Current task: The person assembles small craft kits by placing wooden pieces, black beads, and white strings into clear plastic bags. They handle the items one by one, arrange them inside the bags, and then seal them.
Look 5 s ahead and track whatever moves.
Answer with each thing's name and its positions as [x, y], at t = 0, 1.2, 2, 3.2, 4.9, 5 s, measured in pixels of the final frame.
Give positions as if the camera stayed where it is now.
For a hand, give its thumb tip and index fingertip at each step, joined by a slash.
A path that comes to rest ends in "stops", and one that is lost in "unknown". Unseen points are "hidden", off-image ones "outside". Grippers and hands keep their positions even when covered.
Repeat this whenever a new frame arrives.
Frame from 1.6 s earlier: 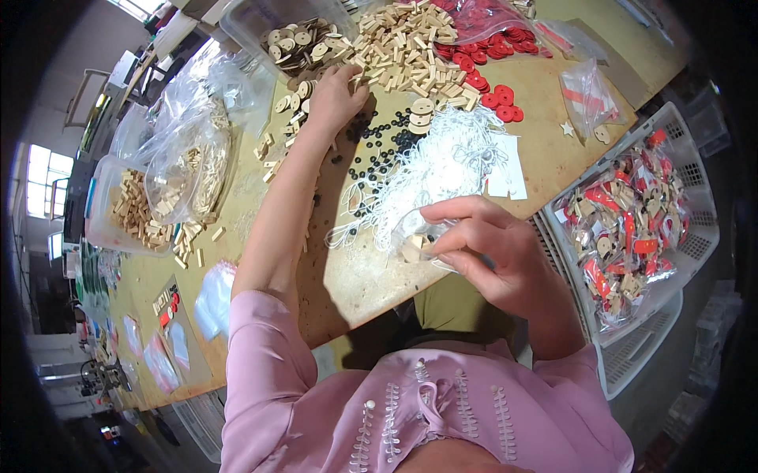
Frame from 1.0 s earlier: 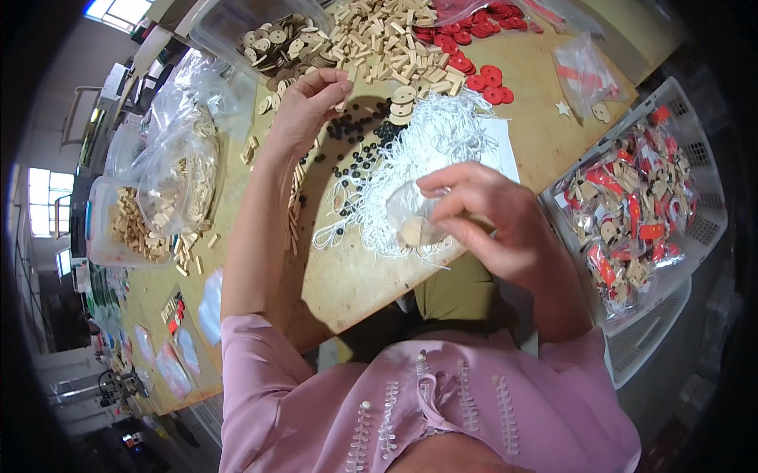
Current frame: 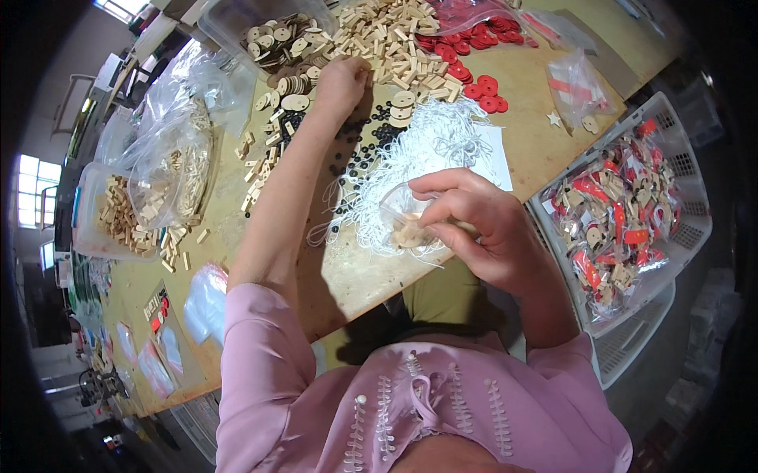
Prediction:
clear zip bag with red kit parts: [409, 221] [379, 292] [335, 242] [321, 244] [291, 272] [292, 274]
red disc: [489, 104] [489, 104] [443, 126] [313, 251] hidden hidden
red flag sticker with white back: [499, 174] [499, 174] [499, 174] [501, 175] [310, 238] [312, 239]
small bunch of short wooden pieces: [409, 227] [380, 298] hidden hidden hidden hidden
left hand: [366, 75]/[367, 68] [352, 269]/[345, 264] [333, 261]/[329, 256] [307, 242]/[299, 241] [307, 276]/[300, 262] [308, 277]/[301, 262]
right hand: [436, 227]/[430, 218] [474, 135]/[472, 128] [456, 125]/[456, 101] [509, 194]/[511, 168] [316, 195]/[294, 192] [315, 196]/[295, 194]

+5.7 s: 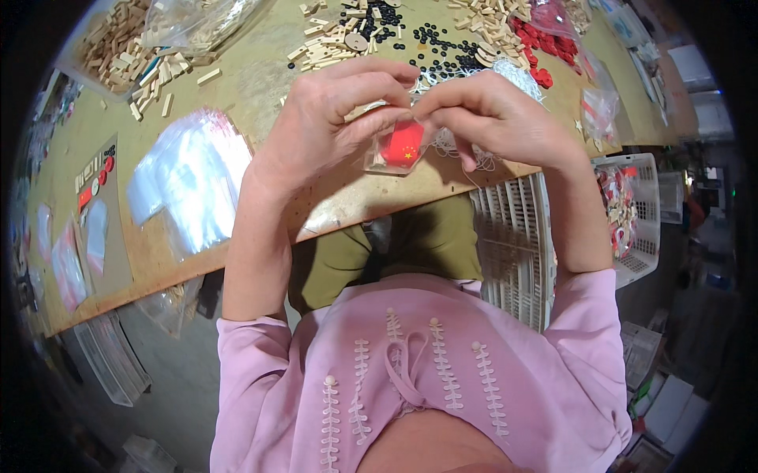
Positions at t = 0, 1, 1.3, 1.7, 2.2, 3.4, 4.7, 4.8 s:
clear zip bag with red kit parts: [397, 149] [431, 226] [435, 207] [416, 199] [407, 187] [447, 232] hidden hidden
clear zip bag: hidden hidden hidden hidden hidden hidden [281, 208] [297, 193]
red flag sticker with white back: [403, 143] [431, 228] [435, 209] [423, 206] [405, 201] [436, 237] hidden hidden
white string: hidden [408, 87] [418, 90] [409, 206] [402, 186] hidden hidden hidden
left hand: [402, 115]/[401, 101] [396, 94]/[389, 97] [408, 103]/[404, 92] [405, 217]/[411, 193] [400, 221]/[390, 165] [397, 233]/[394, 231] [253, 207]/[248, 206] [289, 212]/[285, 210]
right hand: [432, 126]/[418, 127] [452, 241]/[455, 236] [454, 221]/[452, 213] [436, 220]/[426, 213] [429, 209]/[421, 200] [465, 213]/[460, 210] [342, 206]/[332, 208] [325, 205]/[318, 212]

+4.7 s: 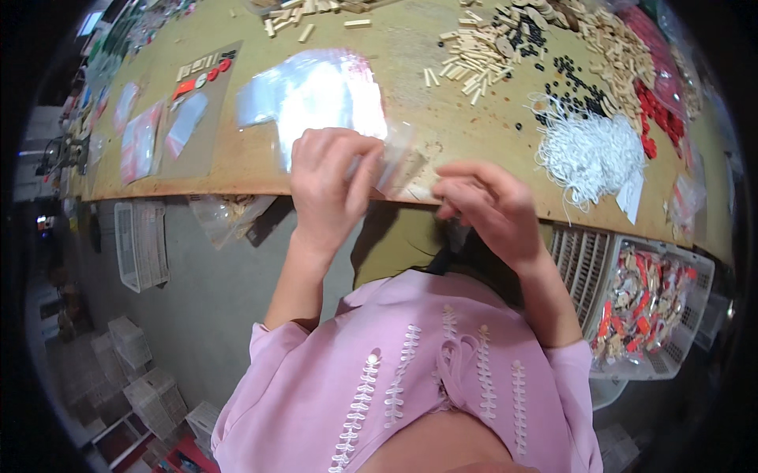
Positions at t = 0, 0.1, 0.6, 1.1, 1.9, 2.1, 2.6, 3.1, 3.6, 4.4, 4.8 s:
clear zip bag: [397, 163] [419, 155] [468, 157] [466, 157] [430, 193] [435, 169] [480, 165] [487, 161] [499, 164] [481, 164] [483, 170]
long wooden block: [358, 22] [358, 22] [358, 22] [358, 22] [358, 22] [360, 21] [493, 112] [508, 164] [520, 169] [506, 170] [499, 170]
small wooden blocks: hidden hidden hidden hidden hidden hidden hidden [443, 28] [455, 29] [486, 143] [485, 167]
left hand: [370, 151]/[366, 148] [404, 169]/[404, 165] [454, 190]/[456, 178] [456, 201]/[461, 194] [309, 35]/[300, 34] [342, 27]/[339, 18] [460, 122]/[462, 112] [438, 31]/[441, 21] [451, 31]/[452, 27] [481, 136]/[486, 124] [427, 79]/[405, 73]
right hand: [455, 184]/[442, 183] [441, 177]/[430, 181] [465, 180]/[462, 189] [485, 178]/[480, 202] [469, 203]/[464, 197] [472, 195]/[464, 189] [501, 166]/[493, 153] [516, 189]/[508, 174] [525, 186]/[519, 174] [505, 189]/[492, 170] [505, 195]/[501, 185]

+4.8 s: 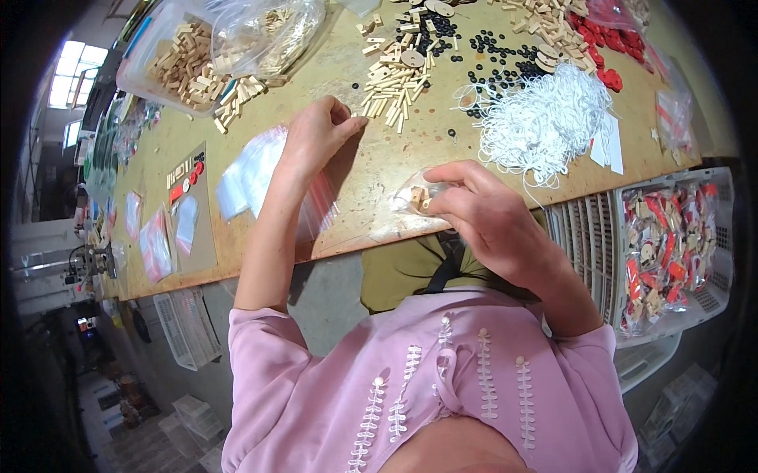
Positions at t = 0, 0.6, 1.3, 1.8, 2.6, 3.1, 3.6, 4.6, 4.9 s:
clear zip bag: [416, 199] [429, 194] [427, 207] [445, 235] [491, 205] [485, 212] [477, 219] [466, 192] [456, 201]
long wooden block: [419, 199] [437, 194] [446, 222] [454, 248] [514, 227] [504, 233] [491, 236] [476, 218] [464, 224]
small wooden blocks: [417, 195] [431, 191] hidden hidden [492, 220] [486, 226] [477, 230] [467, 209] [458, 211]
bunch of thin wooden dowels: [359, 119] [363, 101] [426, 172] [445, 232] [492, 211] [484, 218] [476, 224] [463, 198] [452, 204]
small bunch of black beads: hidden hidden hidden hidden [522, 69] [514, 66] [464, 61] [466, 111] [453, 215]
left hand: [359, 122]/[341, 124] [358, 110]/[350, 104] [420, 175]/[423, 160] [432, 221]/[435, 200] [525, 81]/[524, 62] [509, 77]/[510, 66] [448, 27]/[484, 45] [415, 36]/[511, 86] [410, 51]/[494, 97]
right hand: [449, 212]/[436, 207] [465, 210]/[453, 203] [451, 204]/[441, 200] [480, 219]/[475, 221] [504, 200]/[506, 194] [498, 204]/[498, 198] [493, 211]/[492, 203] [484, 177]/[479, 172] [477, 185]/[474, 179]

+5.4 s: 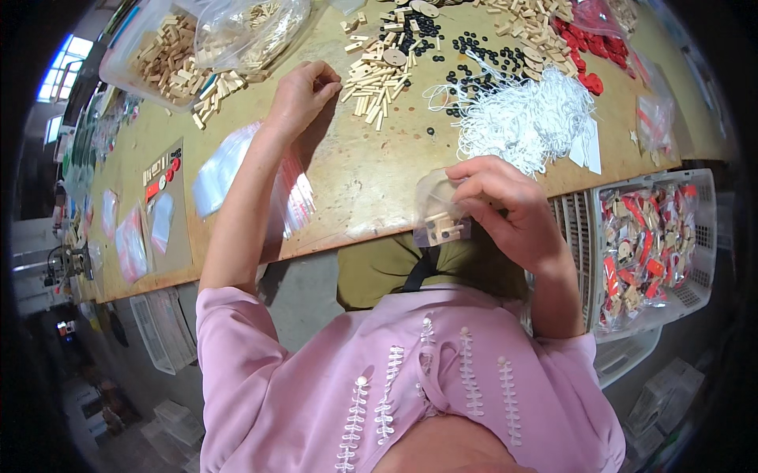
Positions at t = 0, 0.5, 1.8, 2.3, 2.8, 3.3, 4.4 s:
clear zip bag: [441, 213] [453, 213] [478, 198] [473, 184] [456, 172] [467, 166] [496, 153]
long wooden block: [444, 234] [457, 233] [479, 223] hidden hidden hidden hidden
small wooden blocks: [441, 226] [454, 226] [476, 214] hidden hidden hidden hidden
bunch of thin wooden dowels: [438, 219] [456, 227] [480, 215] [476, 197] [460, 194] [465, 170] hidden
small bunch of black beads: [441, 232] [453, 231] [477, 212] [470, 199] [450, 195] [460, 181] hidden
small bunch of black beads: hidden hidden [442, 72] [482, 158] [447, 184] [463, 175] hidden
round wooden disc: [394, 57] [394, 57] [394, 57] [394, 57] [404, 42] [412, 29] [494, 154]
left hand: [336, 84]/[332, 78] [400, 82]/[404, 75] [442, 76]/[439, 70] [483, 138]/[489, 132] [413, 66]/[429, 80] [411, 27]/[422, 17] [498, 38]/[484, 14]
right hand: [467, 203]/[462, 198] [477, 205]/[474, 201] [498, 194]/[496, 185] [498, 173]/[493, 166] [491, 151]/[483, 146] [486, 156]/[487, 149] [514, 162]/[516, 153]

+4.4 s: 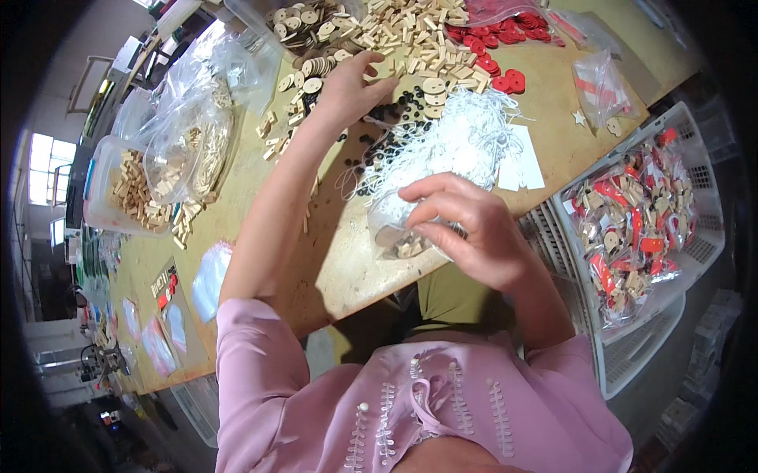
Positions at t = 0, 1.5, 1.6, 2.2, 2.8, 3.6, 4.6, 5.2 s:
clear zip bag: [398, 231] [390, 232] [393, 230] [396, 229] [391, 231] [393, 235] [369, 256] [345, 264]
bunch of short wooden blocks: hidden hidden hidden [412, 59] [389, 63] [399, 77] [355, 207] [346, 265]
left hand: [399, 83]/[382, 61] [351, 119]/[352, 115] [354, 114]/[355, 112] [416, 66]/[409, 54] [388, 68]/[387, 69] [409, 80]/[407, 78] [357, 231]/[362, 211] [307, 244]/[320, 222]
right hand: [422, 230]/[418, 223] [416, 236]/[412, 230] [418, 236]/[413, 230] [423, 242]/[415, 235] [416, 244]/[410, 237] [418, 243]/[412, 237] [395, 250]/[383, 247] [366, 269]/[360, 265]

